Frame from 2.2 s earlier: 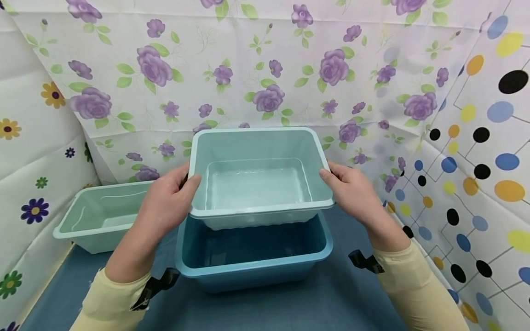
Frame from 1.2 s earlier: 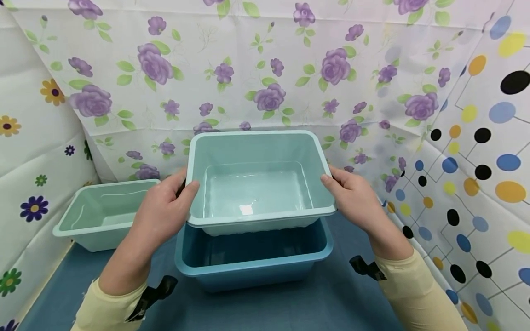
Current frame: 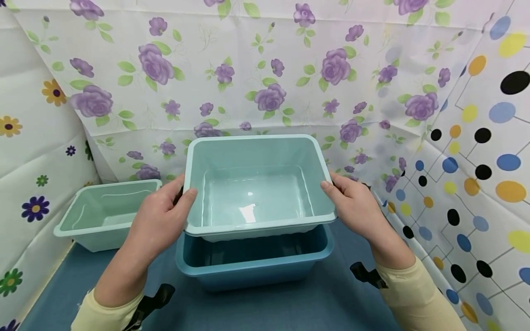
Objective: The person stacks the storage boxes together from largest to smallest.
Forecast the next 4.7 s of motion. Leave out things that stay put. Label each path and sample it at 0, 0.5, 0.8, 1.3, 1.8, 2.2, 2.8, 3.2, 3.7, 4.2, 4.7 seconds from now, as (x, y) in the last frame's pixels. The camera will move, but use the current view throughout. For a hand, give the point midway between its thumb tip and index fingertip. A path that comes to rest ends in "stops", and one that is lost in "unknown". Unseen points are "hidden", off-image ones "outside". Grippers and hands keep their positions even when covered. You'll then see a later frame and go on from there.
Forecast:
nested pair of mint plastic bins: (258, 187) (259, 189) (258, 191) (259, 192) (258, 195) (258, 198) (257, 202) (257, 205) (256, 207) stops
left hand: (195, 177) (193, 180) (193, 181) (192, 184) (190, 185) (190, 186) (191, 192) (191, 194) (193, 196) (195, 199) (196, 200)
right hand: (318, 175) (318, 177) (318, 178) (318, 180) (318, 183) (317, 185) (315, 189) (314, 191) (312, 192) (311, 195) (309, 197)

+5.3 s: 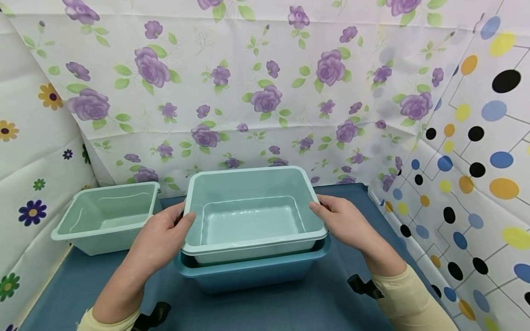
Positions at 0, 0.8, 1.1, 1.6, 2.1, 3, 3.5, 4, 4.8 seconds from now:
left hand: (194, 205) (194, 207) (196, 209) (195, 214) (193, 213) (193, 214) (191, 219) (192, 218) (193, 223)
right hand: (305, 199) (304, 201) (303, 203) (302, 204) (302, 206) stops

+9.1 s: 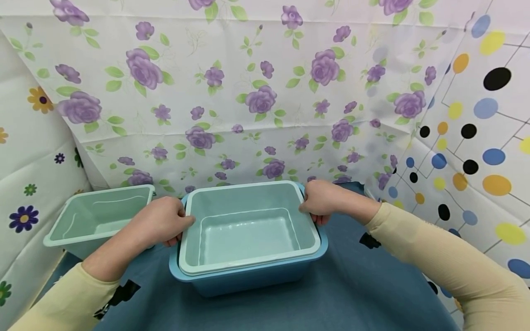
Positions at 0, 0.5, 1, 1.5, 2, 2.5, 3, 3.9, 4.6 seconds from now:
left hand: (188, 226) (188, 227) (186, 226) (182, 220) (173, 217) (162, 214) (152, 210) (137, 205) (125, 200)
right hand: (302, 212) (302, 212) (302, 209) (293, 201) (280, 198) (266, 203) (248, 204) (237, 202) (215, 192)

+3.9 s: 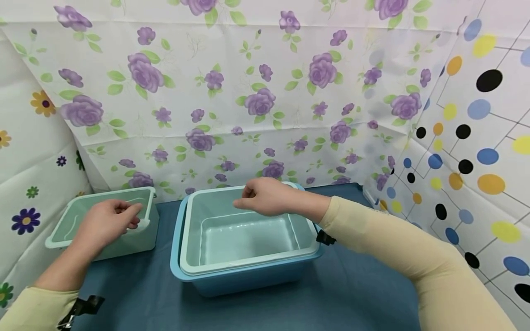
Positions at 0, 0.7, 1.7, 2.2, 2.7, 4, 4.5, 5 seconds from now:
left hand: (138, 206) (126, 201) (111, 196) (104, 194) (96, 195) (81, 200) stops
right hand: (237, 202) (215, 193) (195, 183) (189, 177) (184, 176) (175, 192) (170, 195) (167, 197)

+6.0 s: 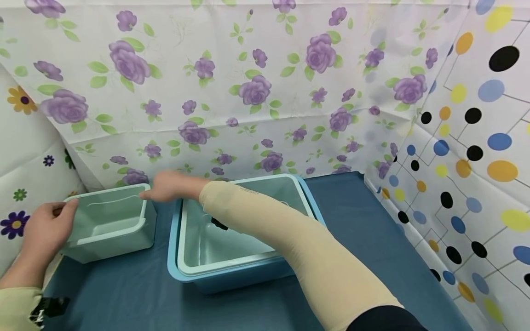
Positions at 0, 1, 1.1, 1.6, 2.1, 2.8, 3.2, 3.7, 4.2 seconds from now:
left hand: (66, 203) (51, 209) (51, 211) (58, 215) (59, 216) (52, 220) (52, 220) (52, 224) (54, 225)
right hand: (153, 197) (144, 200) (143, 200) (143, 200) (141, 202) (133, 212) (130, 213) (139, 214) (142, 214)

